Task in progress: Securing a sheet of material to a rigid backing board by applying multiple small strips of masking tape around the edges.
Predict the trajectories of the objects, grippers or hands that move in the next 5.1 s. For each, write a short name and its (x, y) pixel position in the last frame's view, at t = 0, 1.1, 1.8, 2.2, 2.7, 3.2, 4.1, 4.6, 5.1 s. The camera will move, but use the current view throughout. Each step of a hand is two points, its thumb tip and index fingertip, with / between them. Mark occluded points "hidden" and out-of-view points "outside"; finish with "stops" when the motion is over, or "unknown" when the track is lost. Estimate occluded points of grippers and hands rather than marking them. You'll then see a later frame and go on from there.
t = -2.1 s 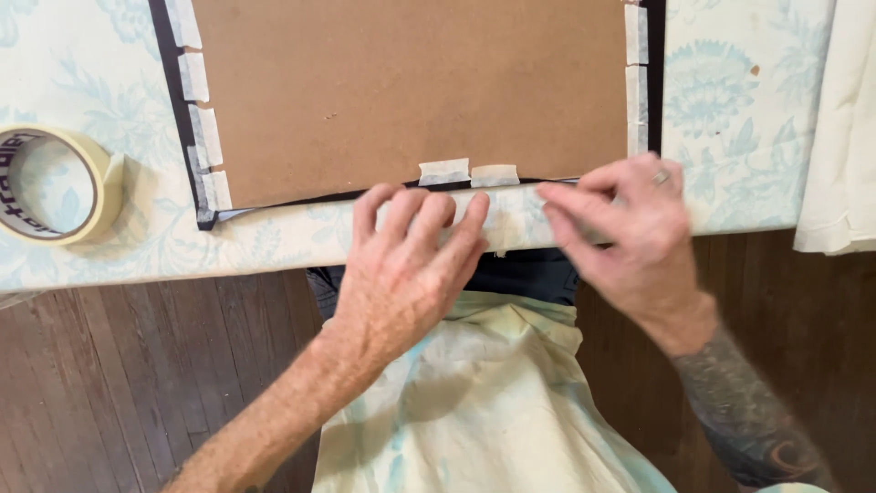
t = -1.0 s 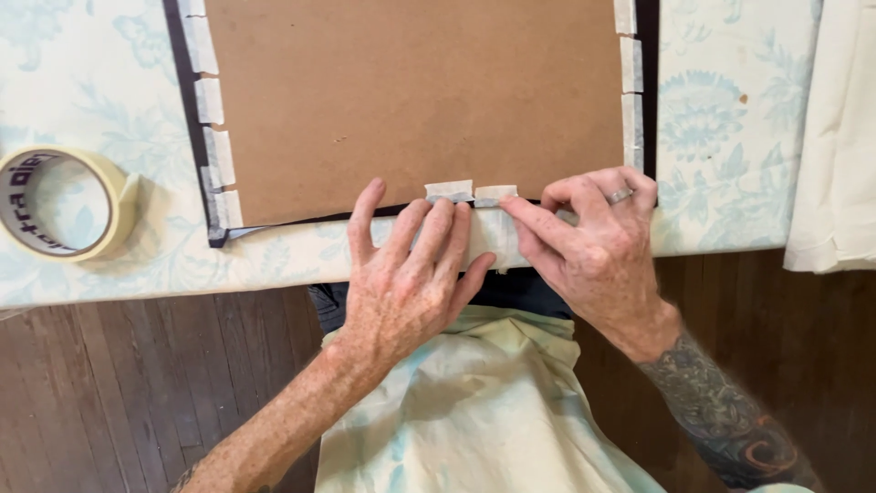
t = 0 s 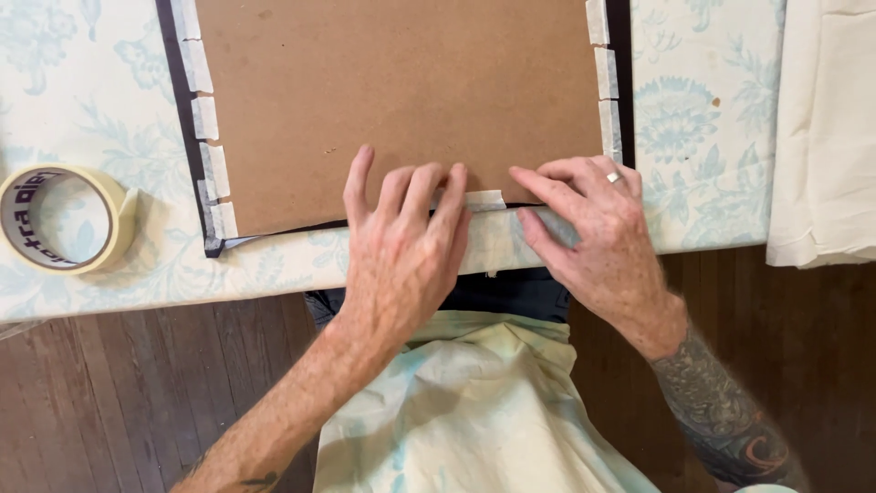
left hand: (458, 206)/(459, 176) (468, 190)/(467, 205) (466, 185)/(460, 187) (469, 185)/(458, 193) (474, 186)/(466, 192) (464, 186)/(459, 202) (464, 197)/(466, 182) (487, 198)/(475, 158) (459, 209)/(443, 170)
right hand: (520, 211)/(513, 172) (490, 220)/(499, 198) (483, 211)/(500, 190) (481, 210)/(509, 194) (481, 205)/(511, 185) (488, 203)/(513, 190) (480, 202)/(521, 193) (489, 206)/(529, 194) (501, 211)/(523, 181)

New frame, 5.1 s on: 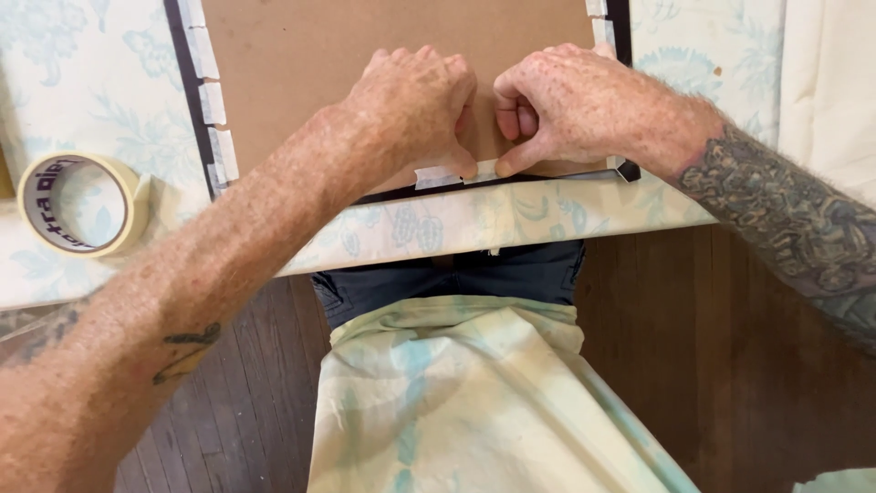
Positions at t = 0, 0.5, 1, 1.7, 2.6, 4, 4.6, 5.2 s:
masking tape roll: (82, 204) (82, 204) (82, 204) (82, 204) (50, 225) (66, 206) (57, 173) (74, 191)
masking tape strip: hidden hidden hidden hidden hidden (94, 201) (365, 205) (383, 176)
left hand: (461, 176)/(444, 136) (490, 240)/(477, 159) (497, 243)/(481, 163) (485, 246)/(463, 158) (121, 252)/(92, 219) (99, 214)/(104, 207) (145, 182)/(112, 130) (383, 184)/(382, 163)
right hand: (504, 175)/(524, 143) (525, 194)/(500, 150) (530, 189)/(491, 162) (557, 146)/(516, 136) (97, 227)/(38, 157) (90, 203)/(81, 190) (356, 247)/(361, 221) (387, 181)/(390, 166)

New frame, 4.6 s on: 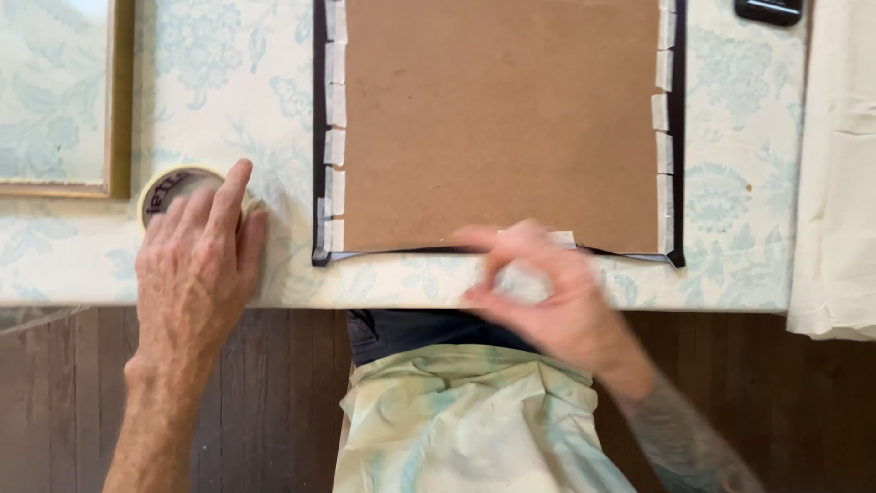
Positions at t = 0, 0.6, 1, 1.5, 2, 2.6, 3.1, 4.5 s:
masking tape strip: (476, 267) (482, 242) (474, 242) (470, 242) (471, 242) (474, 241) stops
left hand: (255, 214)/(241, 165) (483, 249)/(487, 232) (460, 233)/(473, 223) (456, 234)/(473, 212) (458, 239)/(472, 211) (469, 238)/(473, 213) (447, 243)/(473, 214) (480, 292)/(454, 241)
right hand: (462, 303)/(475, 281) (486, 246)/(490, 235) (474, 239)/(482, 225) (465, 243)/(485, 227) (465, 246)/(483, 226) (468, 248)/(480, 225) (498, 244)/(488, 221) (516, 226)/(505, 222)

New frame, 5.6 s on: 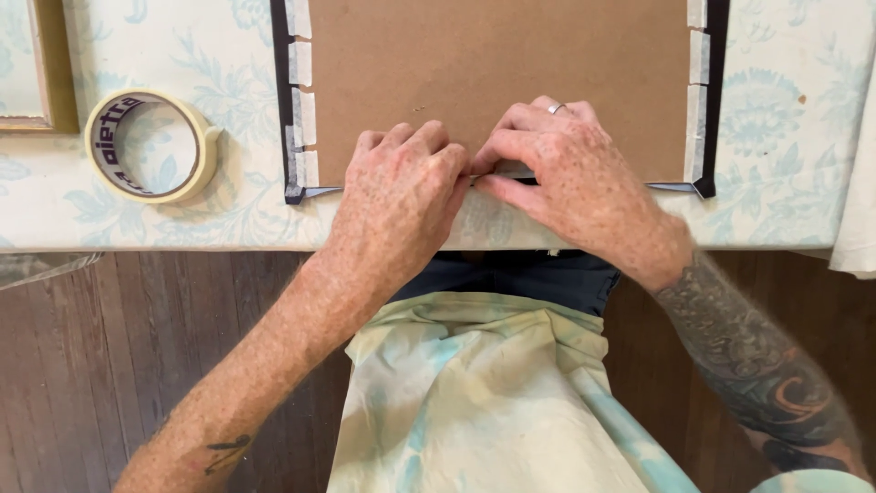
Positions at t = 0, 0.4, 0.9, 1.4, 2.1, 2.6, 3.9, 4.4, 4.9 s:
left hand: (466, 170)/(450, 175) (472, 168)/(445, 171) (462, 156)/(437, 174) (450, 157)/(439, 176) (449, 161)/(419, 182) (446, 167)/(430, 170) (453, 169)/(438, 169) (455, 171)/(443, 163) (458, 192)/(423, 163)
right hand: (476, 185)/(479, 173) (467, 184)/(485, 166) (469, 169)/(490, 162) (474, 170)/(491, 162) (469, 175)/(490, 168) (456, 181)/(495, 170) (476, 175)/(513, 165) (475, 176)/(511, 164) (492, 187)/(504, 140)

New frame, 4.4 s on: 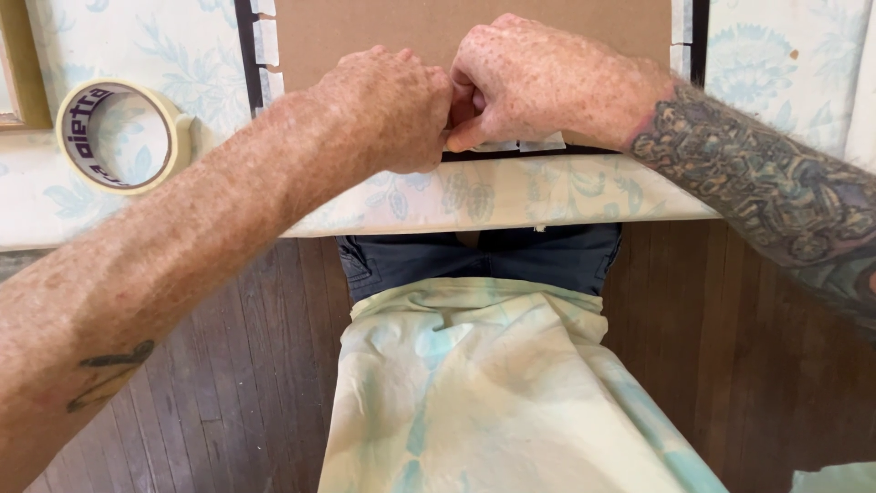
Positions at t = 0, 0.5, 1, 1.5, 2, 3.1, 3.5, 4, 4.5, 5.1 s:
masking tape roll: (122, 136) (122, 136) (122, 136) (122, 136) (99, 137) (135, 123) (140, 112) (79, 92) (91, 113) (91, 113)
brown backing board with dark sheet: (468, 21) (468, 21) (468, 21) (468, 21) (468, 21) (468, 21) (468, 21) (468, 21) (468, 21) outside
masking tape strip: (446, 141) (452, 152) (463, 135) stops
masking tape strip: hidden hidden hidden hidden hidden (250, 118) (250, 111) (276, 184) outside outside
left hand: (433, 143)/(421, 135) (436, 163)/(399, 134) (427, 195)/(429, 134) (422, 211)/(409, 128) (184, 195)/(122, 133) (221, 132)/(233, 105) (218, 118)/(232, 114) (158, 112)/(158, 99) (253, 123)/(184, 43) (347, 78)/(321, 23)
right hand: (453, 146)/(489, 131) (471, 157)/(481, 107) (499, 150)/(479, 122) (518, 130)/(465, 105) (268, 170)/(212, 80) (233, 128)/(215, 99) (245, 116)/(231, 104) (223, 190)/(211, 158) (706, 74)/outside (790, 6)/outside

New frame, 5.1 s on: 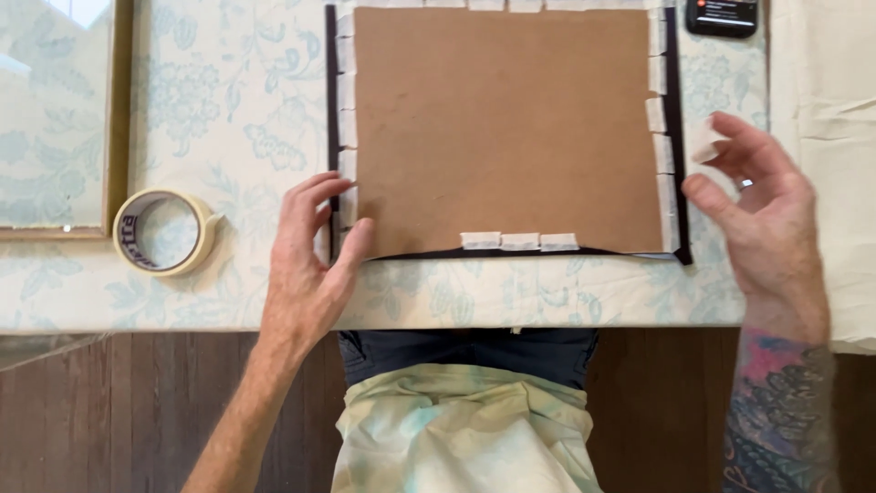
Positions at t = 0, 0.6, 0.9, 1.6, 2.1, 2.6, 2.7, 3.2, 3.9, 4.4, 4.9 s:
brown backing board with dark sheet: (506, 129) (451, 196) stops
masking tape strip: (706, 141) (448, 249) (447, 244) (445, 247) (445, 248) (445, 247) (445, 247) (449, 248) (448, 248) stops
left hand: (361, 225)/(346, 185) (452, 271)/(438, 239) (452, 247)/(444, 245) (438, 238)/(429, 248) (428, 237)/(428, 237) (427, 238)/(427, 238) (429, 238)/(424, 243) (456, 248)/(428, 248) (446, 247)/(425, 241) (448, 288)/(439, 260) (446, 283)/(427, 258)
right hand: (683, 184)/(709, 124) (454, 266)/(449, 233) (448, 246)/(452, 241) (448, 244)/(456, 243) (446, 249)/(459, 247) (446, 250)/(461, 244) (447, 250)/(461, 244) (451, 249)/(461, 242) (452, 251)/(461, 244) (479, 276)/(469, 256) (462, 263)/(450, 252)

